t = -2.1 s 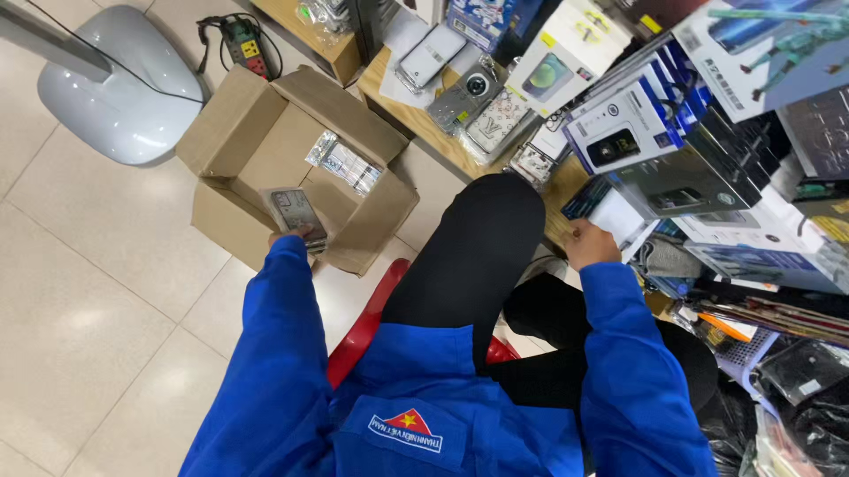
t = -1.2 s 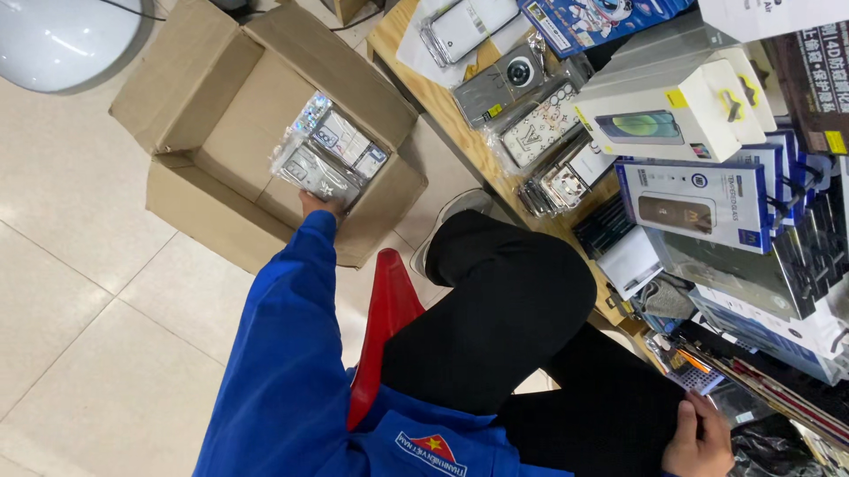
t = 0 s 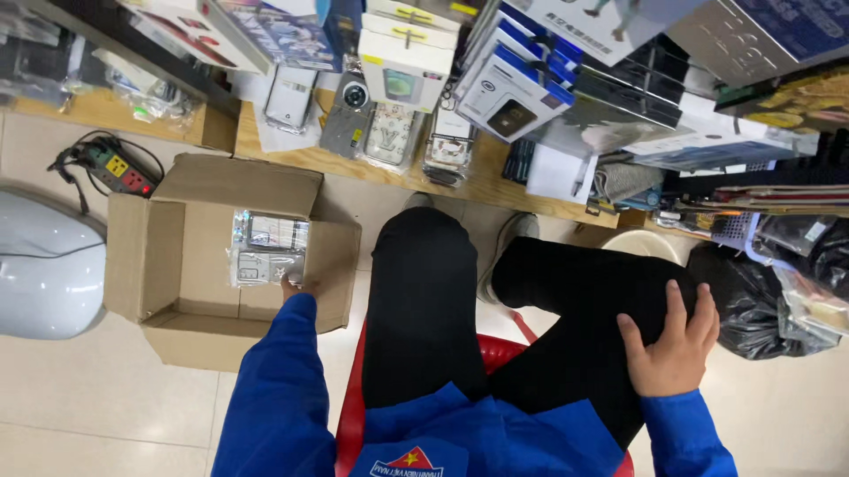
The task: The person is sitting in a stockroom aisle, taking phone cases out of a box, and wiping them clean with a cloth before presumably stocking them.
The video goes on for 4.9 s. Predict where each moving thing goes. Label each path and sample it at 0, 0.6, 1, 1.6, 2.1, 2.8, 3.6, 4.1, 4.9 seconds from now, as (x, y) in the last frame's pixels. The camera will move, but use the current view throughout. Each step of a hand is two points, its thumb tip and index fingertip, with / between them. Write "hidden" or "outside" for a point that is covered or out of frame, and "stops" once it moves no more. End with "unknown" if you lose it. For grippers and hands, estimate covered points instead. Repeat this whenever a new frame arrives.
bagged grey star-print phone case: (267, 269) hidden hidden (301, 306) stops
bagged white monogram phone cases: (390, 133) (390, 133) (385, 129) (368, 207) (582, 183) (537, 214) (475, 168) (434, 160) (474, 176)
left hand: (319, 274)/(285, 271) (416, 163)/(380, 110) (397, 165)/(370, 120) (408, 284)/(360, 224) (577, 216)/(543, 159) (542, 205)/(539, 177) (445, 158)/(461, 133) (412, 174)/(436, 151) (482, 181)/(474, 155)
right hand: (625, 315)/(674, 282) (625, 320)/(676, 293) (629, 320)/(673, 292) (625, 313)/(650, 282) (611, 223)/(603, 187) (615, 227)/(608, 227) (537, 272)/(527, 280) (495, 212)/(491, 210) (484, 204)/(479, 200)

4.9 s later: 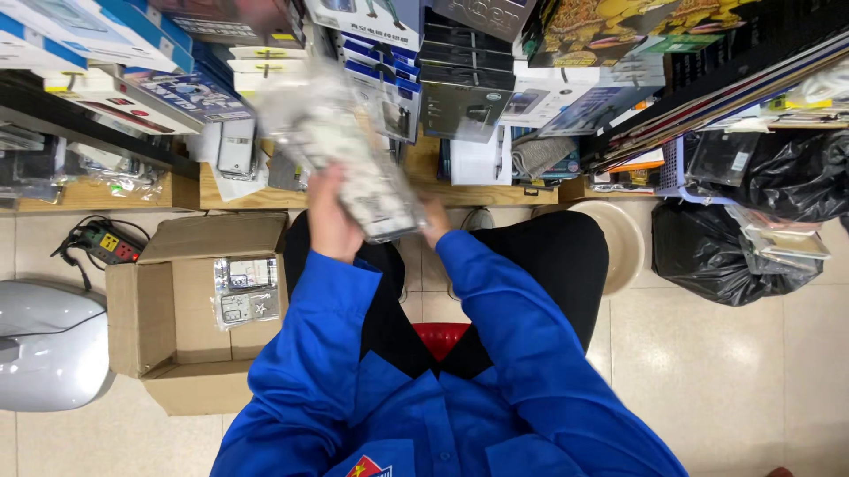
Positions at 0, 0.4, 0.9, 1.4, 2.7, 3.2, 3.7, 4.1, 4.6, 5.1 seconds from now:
bagged white monogram phone cases: (349, 162) (422, 180) (446, 169) (464, 160) (432, 177) (494, 168) (471, 174) (455, 176) (429, 192) (415, 196)
bagged black phone case: hidden (386, 161) (405, 167) (427, 161) (394, 183) (251, 200) (328, 170) (324, 159) stops
left hand: (330, 156)/(336, 142) (426, 176)/(400, 147) (418, 176)/(392, 144) (395, 165)/(388, 139) (392, 162)/(376, 141) (228, 194)/(224, 199) (308, 155)/(291, 151) (300, 194)/(290, 179) (430, 185)/(425, 162) (390, 183)/(390, 164)
right hand: (407, 198)/(407, 198) (426, 210)/(444, 189) (455, 182)/(461, 176) (473, 177)/(480, 166) (441, 194)/(451, 167) (505, 195)/(511, 175) (484, 222)/(487, 190) (466, 220)/(468, 186) (443, 230)/(448, 204) (571, 160)/(571, 162)

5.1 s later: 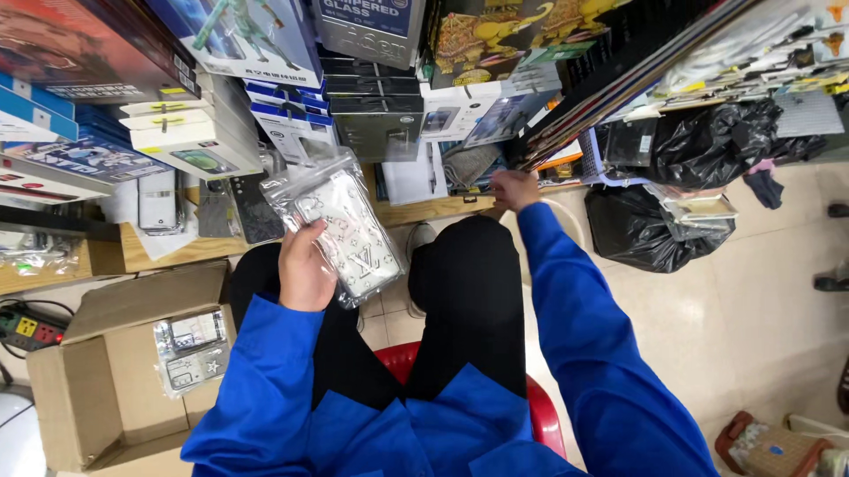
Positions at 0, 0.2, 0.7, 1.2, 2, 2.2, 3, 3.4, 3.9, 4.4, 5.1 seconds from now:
bagged white monogram phone cases: (345, 233) (350, 233) (349, 235) (341, 250) (256, 381) (256, 381) (256, 381) (256, 381) (275, 340) (326, 280) (342, 267)
grey cleaning cloth: (470, 166) (470, 166) (467, 162) (483, 178) (333, 340) (333, 347) (356, 351) (335, 341) (365, 340) (412, 279) (347, 268)
left hand: (320, 223)/(317, 203) (321, 222)/(319, 206) (322, 227)/(323, 220) (312, 228)/(306, 207) (278, 337)/(269, 321) (316, 317)/(306, 298) (347, 300)/(333, 301) (322, 296)/(310, 289) (271, 359)/(228, 343) (306, 290)/(296, 277) (355, 284)/(345, 233)
right hand: (498, 169)/(499, 170) (471, 169)/(482, 173) (476, 158)/(476, 167) (485, 172)/(498, 170) (353, 305)/(366, 282) (349, 318)/(366, 304) (359, 321)/(377, 308) (352, 319)/(361, 313) (365, 323)/(362, 292) (418, 247)/(426, 237) (358, 278)/(331, 268)

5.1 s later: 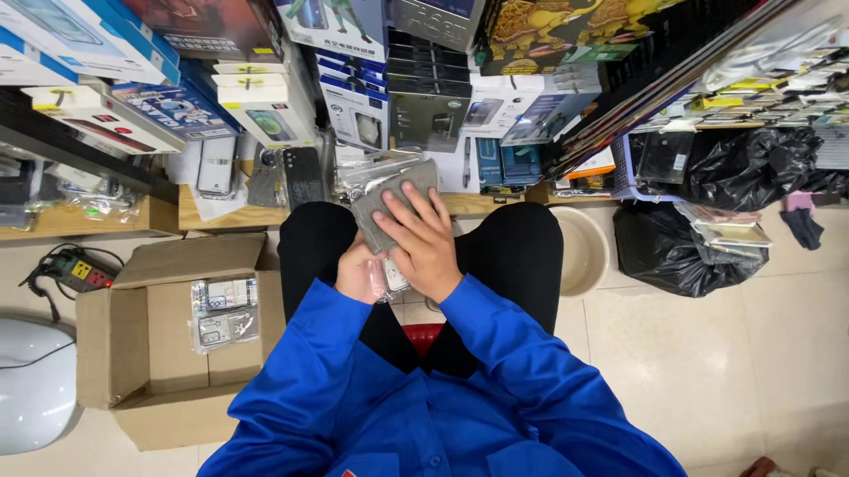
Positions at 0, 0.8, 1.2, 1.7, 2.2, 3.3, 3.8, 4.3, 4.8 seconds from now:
bagged white monogram phone cases: (381, 225) (394, 258) (349, 202) (384, 242) (384, 239) (356, 212) (376, 215) (383, 212) (351, 199)
grey cleaning cloth: (395, 203) (404, 206) (395, 261) (404, 215) (421, 201) (410, 228) (453, 207) (394, 241) (432, 265)
left hand: (388, 250)/(383, 204) (394, 257)/(384, 194) (355, 211)/(348, 183) (400, 231)/(404, 216) (398, 241)/(396, 213) (349, 210)/(341, 182) (357, 204)/(354, 187) (350, 207)/(372, 204) (318, 185)/(329, 171)
right hand: (396, 232)/(374, 217) (395, 230)/(376, 207) (393, 287)/(370, 274) (406, 230)/(399, 212) (420, 216)/(425, 190) (409, 239)/(422, 263) (453, 210)/(449, 210) (387, 268)/(365, 256) (443, 253)/(437, 242)

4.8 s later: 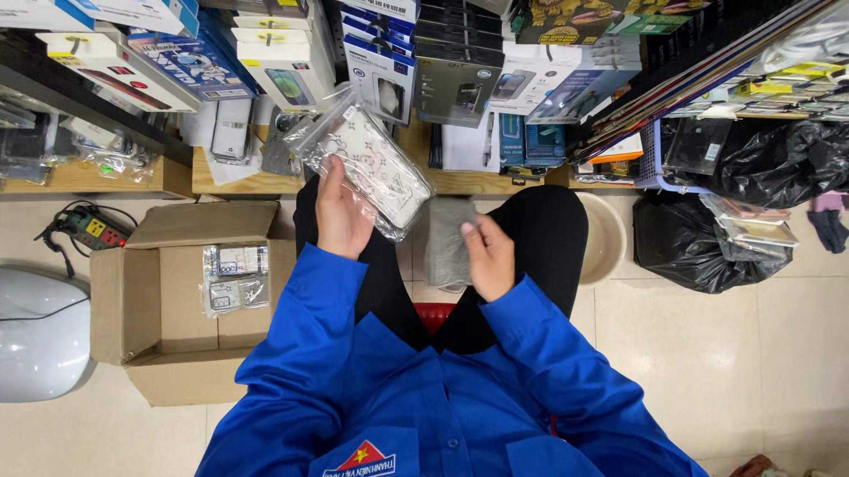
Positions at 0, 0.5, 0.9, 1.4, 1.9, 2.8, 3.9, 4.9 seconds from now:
bagged white monogram phone cases: (373, 166) (402, 226) (401, 177) (362, 165) (386, 180) (350, 169) (420, 202) (407, 173)
grey cleaning cloth: (450, 240) (414, 173) (423, 218) (441, 214) (456, 184) (420, 215) (454, 181) (412, 224)
left hand: (338, 151)/(349, 137) (349, 173)/(409, 165) (386, 176)/(391, 169) (380, 183)/(375, 156) (418, 195)/(408, 168) (385, 188)/(371, 166) (438, 227)/(443, 211) (344, 173)/(392, 155)
right hand: (462, 229)/(456, 217) (380, 220)/(379, 176) (395, 267)/(386, 236) (454, 210)/(456, 187) (450, 194)/(461, 167) (423, 228)/(427, 201) (450, 183)/(453, 160) (398, 250)/(378, 232)

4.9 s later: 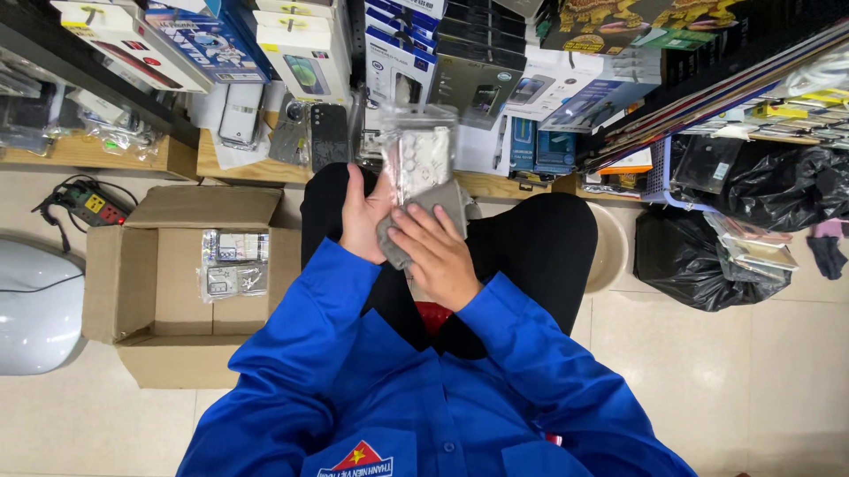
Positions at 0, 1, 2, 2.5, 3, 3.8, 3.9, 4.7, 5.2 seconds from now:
bagged white monogram phone cases: (421, 170) (414, 157) (447, 211) (435, 211) (424, 218) (440, 232) (446, 230) (439, 241) (425, 191)
grey cleaning cloth: (423, 221) (417, 217) (482, 166) (436, 201) (452, 187) (457, 181) (481, 175) (443, 190) (439, 215)
left hand: (357, 165)/(406, 150) (337, 166)/(383, 128) (442, 238)/(452, 179) (437, 221)/(439, 177) (442, 225)/(450, 211) (446, 239)/(452, 209) (447, 236)/(451, 195) (446, 234)/(453, 192) (403, 188)/(419, 155)
right hand: (406, 247)/(387, 227) (399, 246)/(385, 228) (484, 178)/(486, 154) (451, 210)/(437, 192) (431, 208)/(423, 184) (459, 185)/(443, 170) (482, 179)/(467, 165) (442, 197)/(439, 170) (435, 229)/(424, 204)

